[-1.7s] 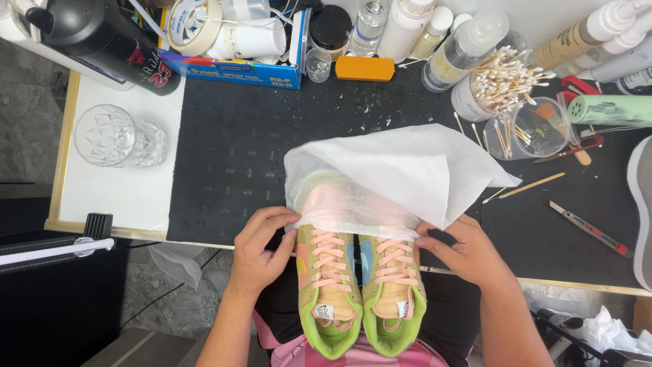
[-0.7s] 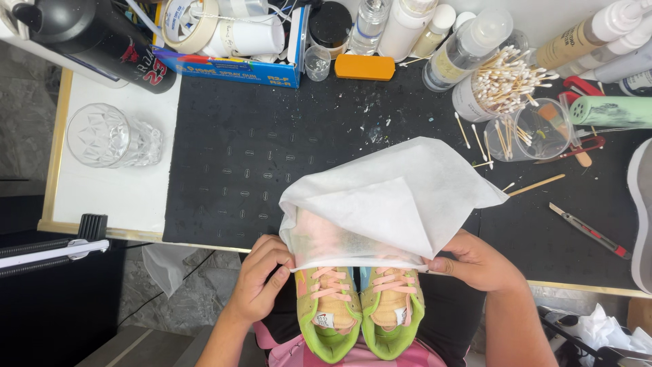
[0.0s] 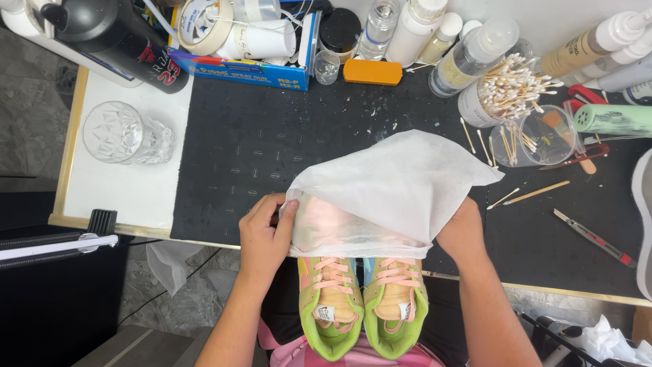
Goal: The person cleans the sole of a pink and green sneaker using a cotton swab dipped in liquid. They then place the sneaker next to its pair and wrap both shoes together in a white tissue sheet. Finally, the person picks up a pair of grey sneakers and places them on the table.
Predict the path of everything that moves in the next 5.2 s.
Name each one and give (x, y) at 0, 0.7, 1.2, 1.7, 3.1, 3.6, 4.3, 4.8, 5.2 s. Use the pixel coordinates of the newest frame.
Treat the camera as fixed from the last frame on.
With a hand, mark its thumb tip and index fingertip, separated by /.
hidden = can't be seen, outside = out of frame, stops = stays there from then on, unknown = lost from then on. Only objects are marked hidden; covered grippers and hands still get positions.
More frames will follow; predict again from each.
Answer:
white translucent drawstring bag: (379, 199) (375, 192) (352, 183) (357, 179) (358, 161) (351, 167) (364, 167) (365, 161) (367, 162)
left hand: (296, 204)/(293, 198) (318, 213)/(307, 154) (266, 141)/(255, 132) (273, 165)/(279, 187) (282, 194)/(289, 192) (288, 211)/(285, 222) (297, 203)/(297, 198) (300, 218)/(298, 215) (297, 217)/(296, 209)
right hand: (426, 206)/(427, 193) (425, 164)/(432, 138) (401, 154)/(406, 136) (412, 221)/(410, 203) (419, 194)/(408, 185) (418, 228)/(415, 230) (423, 198)/(422, 196) (455, 160)/(499, 135) (483, 118)/(537, 33)

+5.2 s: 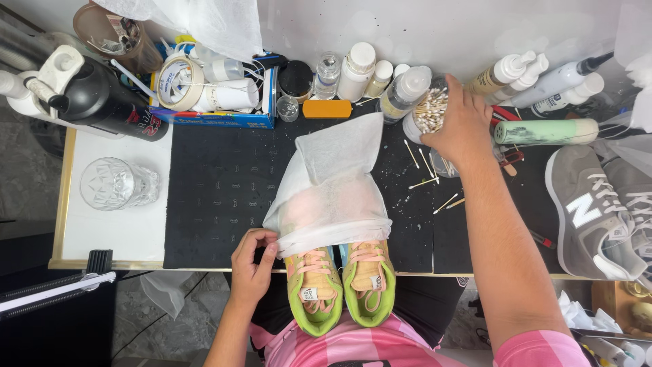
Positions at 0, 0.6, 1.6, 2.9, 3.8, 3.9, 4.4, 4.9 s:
white translucent drawstring bag: (330, 188) (330, 187) (333, 185) (322, 209) (326, 196) (325, 196) (320, 190) (319, 189)
pink and green sneaker: (310, 261) (310, 261) (310, 261) (300, 250) (303, 236) stops
pink and green sneaker: (365, 253) (365, 253) (365, 253) (355, 246) (357, 234) stops
left hand: (274, 242)/(273, 235) (270, 225)/(274, 211) (283, 213)/(271, 192) (270, 229)/(281, 249) (282, 246)/(276, 236) (284, 251)/(278, 237) (326, 248)/(324, 235) (339, 231)/(336, 219)
right hand: (423, 142)/(452, 74) (399, 183)/(396, 176) (383, 194)/(380, 185) (373, 213)/(373, 197) (393, 246)/(392, 236) (393, 248)/(390, 236) (372, 231)/(375, 223) (357, 229)/(357, 216)

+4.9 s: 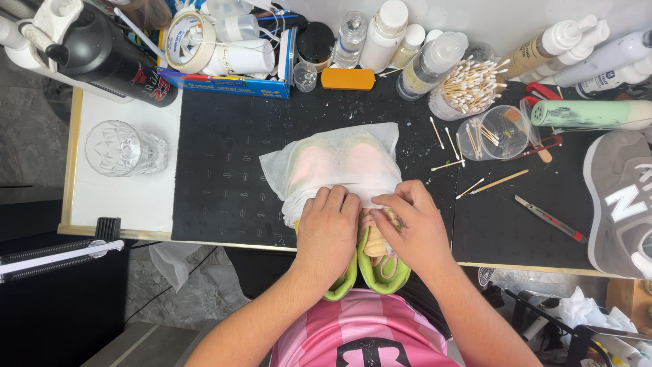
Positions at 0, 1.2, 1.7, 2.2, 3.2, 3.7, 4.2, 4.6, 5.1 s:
white translucent drawstring bag: (337, 169) (337, 180) (335, 183) (338, 186) (341, 174) (344, 177) (349, 178) (352, 174) (356, 174)
pink and green sneaker: (318, 199) (318, 199) (318, 199) (320, 238) (335, 242) (344, 236) (375, 233) stops
left hand: (356, 216)/(354, 203) (343, 241)/(353, 224) (328, 236)/(319, 234) (312, 231)/(304, 236) (288, 227)/(288, 224) (298, 232)/(293, 226) (309, 240)/(303, 233) (394, 232)/(395, 221) (378, 241)/(382, 228)
right hand: (376, 214)/(376, 201) (387, 217)/(388, 205) (393, 224)/(389, 214) (401, 228)/(400, 223) (417, 209)/(414, 207) (413, 218)/(411, 213) (411, 212)/(409, 203) (412, 208)/(411, 203) (420, 219)/(420, 216)

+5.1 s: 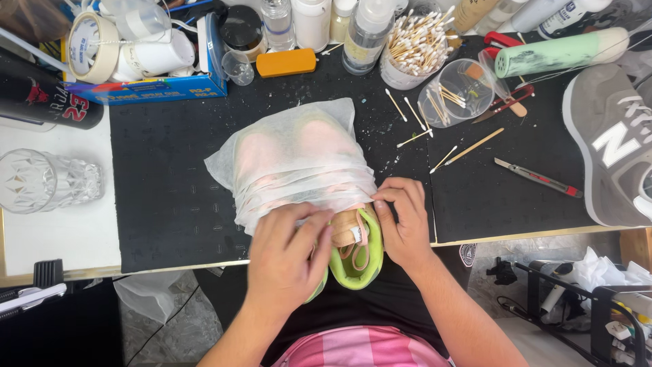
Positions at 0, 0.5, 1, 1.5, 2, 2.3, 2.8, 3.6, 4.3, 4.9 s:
white translucent drawstring bag: (295, 162) (296, 163) (295, 166) (294, 171) (297, 164) (298, 153) (298, 157) (293, 146) (299, 165) (303, 162)
pink and green sneaker: (275, 201) (275, 201) (275, 201) (266, 231) (267, 218) (269, 210) (268, 207) (269, 201) (263, 201) (277, 192)
pink and green sneaker: (341, 200) (341, 200) (341, 200) (341, 206) (341, 200) (344, 195) (341, 194) (346, 192) (344, 194) (347, 185)
left hand: (326, 230)/(326, 214) (269, 232)/(260, 225) (250, 239)/(246, 228) (248, 243)/(248, 240) (244, 236)/(246, 236) (241, 230)/(248, 230) (252, 236)/(249, 228) (240, 235)/(233, 228) (236, 265)/(243, 258) (267, 248)/(251, 258)
right hand: (378, 200)/(377, 197) (378, 202)/(375, 194) (371, 193)/(370, 187) (373, 202)/(374, 199) (381, 197)/(381, 196) (385, 189)/(385, 186) (373, 201)/(373, 187) (381, 188)/(377, 194) (383, 213)/(383, 211) (386, 207)/(386, 207)

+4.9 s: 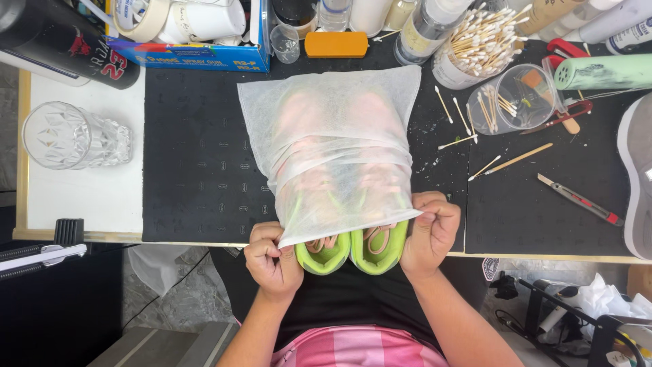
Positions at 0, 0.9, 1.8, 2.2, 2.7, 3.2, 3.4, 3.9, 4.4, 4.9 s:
white translucent drawstring bag: (338, 153) (333, 159) (341, 162) (347, 161) (354, 170) (352, 173) (360, 177) (365, 186) (363, 179) (358, 173)
pink and green sneaker: (313, 183) (304, 189) (306, 188) (317, 184) (326, 190) (325, 192) (329, 198) (338, 191) stops
pink and green sneaker: (378, 181) (373, 183) (374, 184) (384, 170) (390, 169) (384, 163) (384, 164) (391, 162) (389, 161) (381, 154)
left hand: (291, 238)/(273, 246) (272, 240)/(274, 240) (282, 255)/(276, 254) (311, 258)/(301, 254) (332, 280)/(338, 271) (361, 321)/(359, 316) (370, 315)/(369, 306) (360, 321)/(352, 317) (449, 340)/(440, 293) (479, 305)/(475, 298)
right hand: (420, 210)/(419, 210) (416, 213)/(409, 210) (428, 230)/(432, 226) (457, 204)/(459, 201) (450, 202)/(453, 190) (458, 207)/(464, 204) (471, 214)/(484, 216) (474, 252)/(491, 252) (397, 260)/(406, 236) (413, 254)/(416, 236)

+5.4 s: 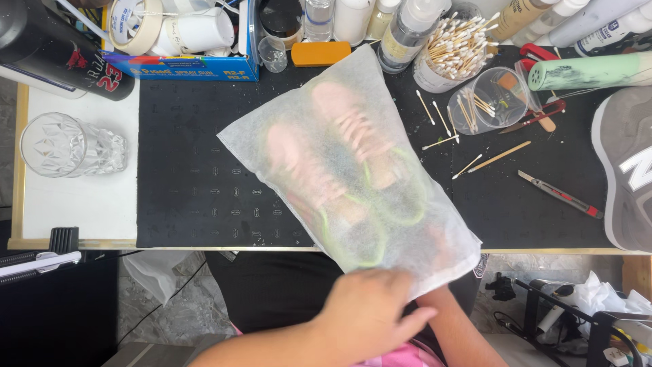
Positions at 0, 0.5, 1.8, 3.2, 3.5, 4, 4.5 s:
white translucent drawstring bag: (349, 175) (347, 180) (338, 154) (336, 155) (334, 153) (324, 142) (329, 158)
pink and green sneaker: (367, 151) (365, 155) (381, 142) stops
left hand: (424, 316)/(398, 296) (374, 303)/(368, 302) (448, 224)/(458, 212) (477, 224)/(462, 217) (476, 224)/(462, 218) (448, 229)/(438, 226) (399, 278)/(407, 249)
right hand: (398, 246)/(402, 225) (367, 267)/(369, 244) (462, 240)/(457, 236) (482, 212)/(476, 208) (484, 213)/(481, 212) (535, 194)/(531, 201) (560, 189)/(566, 192)

